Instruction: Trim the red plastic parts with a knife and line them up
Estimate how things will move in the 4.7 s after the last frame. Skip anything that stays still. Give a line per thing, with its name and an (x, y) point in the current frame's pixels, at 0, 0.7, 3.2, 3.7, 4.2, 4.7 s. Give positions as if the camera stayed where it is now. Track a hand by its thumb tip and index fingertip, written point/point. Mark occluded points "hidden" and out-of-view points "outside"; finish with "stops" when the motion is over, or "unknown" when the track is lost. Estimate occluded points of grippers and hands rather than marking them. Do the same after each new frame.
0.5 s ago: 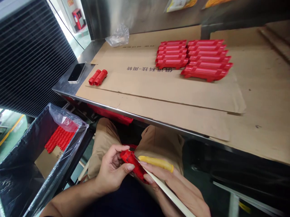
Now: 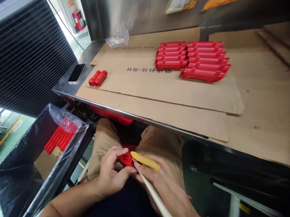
utility knife with cream handle: (153, 193) (216, 189) (269, 179) (202, 187) (194, 196) (171, 199)
red plastic tube part: (128, 160) (134, 162) (105, 80) stops
red plastic tube part: (171, 64) (171, 64) (180, 151) (148, 163) (143, 158) (137, 161)
left hand: (136, 170)/(129, 152) (127, 159)/(124, 144) (169, 160)/(152, 147) (131, 151)/(126, 158) (135, 160)/(132, 150) (134, 147)/(130, 151)
right hand: (142, 174)/(132, 165) (186, 181)/(168, 174) (193, 158)/(180, 160) (161, 164)/(158, 175) (155, 166)/(154, 168) (148, 175)/(145, 177)

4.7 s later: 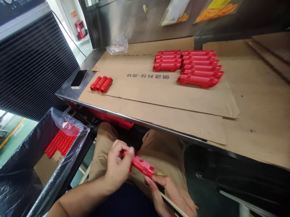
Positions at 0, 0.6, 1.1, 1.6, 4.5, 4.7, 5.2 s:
utility knife with cream handle: (172, 204) (184, 187) (181, 204) (189, 202) hidden (172, 204) (173, 205)
red plastic tube part: (138, 163) (137, 159) (130, 155) (131, 155) (130, 156) (131, 158) (133, 160)
left hand: (135, 150)/(131, 155) (136, 160)/(128, 142) (127, 149)/(123, 143) (129, 154)/(122, 143) (128, 153)/(121, 144) (129, 157)/(119, 149) (129, 159)/(120, 151)
right hand: (149, 179)/(146, 181) (153, 166)/(150, 178) (161, 192)/(155, 179) (158, 175)/(150, 172) unknown

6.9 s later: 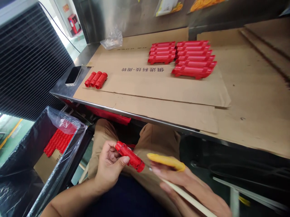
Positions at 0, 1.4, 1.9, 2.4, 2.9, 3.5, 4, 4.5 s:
utility knife with cream handle: hidden (162, 194) (164, 193) (183, 175) (169, 192) (170, 192) (169, 192) (182, 195)
left hand: (130, 159)/(121, 151) (136, 168)/(128, 157) (134, 166)/(125, 154) (130, 174)/(135, 152) (130, 159)/(125, 151) (130, 160)/(125, 151) (130, 162)/(126, 152) (135, 167)/(125, 154)

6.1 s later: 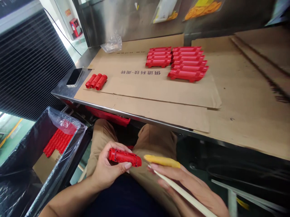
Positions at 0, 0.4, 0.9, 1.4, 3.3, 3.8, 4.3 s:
utility knife with cream handle: (185, 194) (176, 212) (184, 203) hidden hidden hidden (200, 179)
red plastic tube part: (125, 157) (129, 171) (130, 163) (128, 156) (107, 83) stops
red plastic tube part: (186, 76) (186, 76) (186, 76) (186, 76) (195, 71) (159, 149) (143, 153)
left hand: (131, 165)/(123, 153) (141, 182)/(129, 164) (139, 172)/(130, 158) (138, 165)/(129, 150) (193, 66)/(187, 71) (162, 160)/(150, 147) (132, 141)/(126, 150)
right hand: (158, 187)/(150, 178) (158, 191)/(151, 180) (168, 180)/(155, 168) unknown

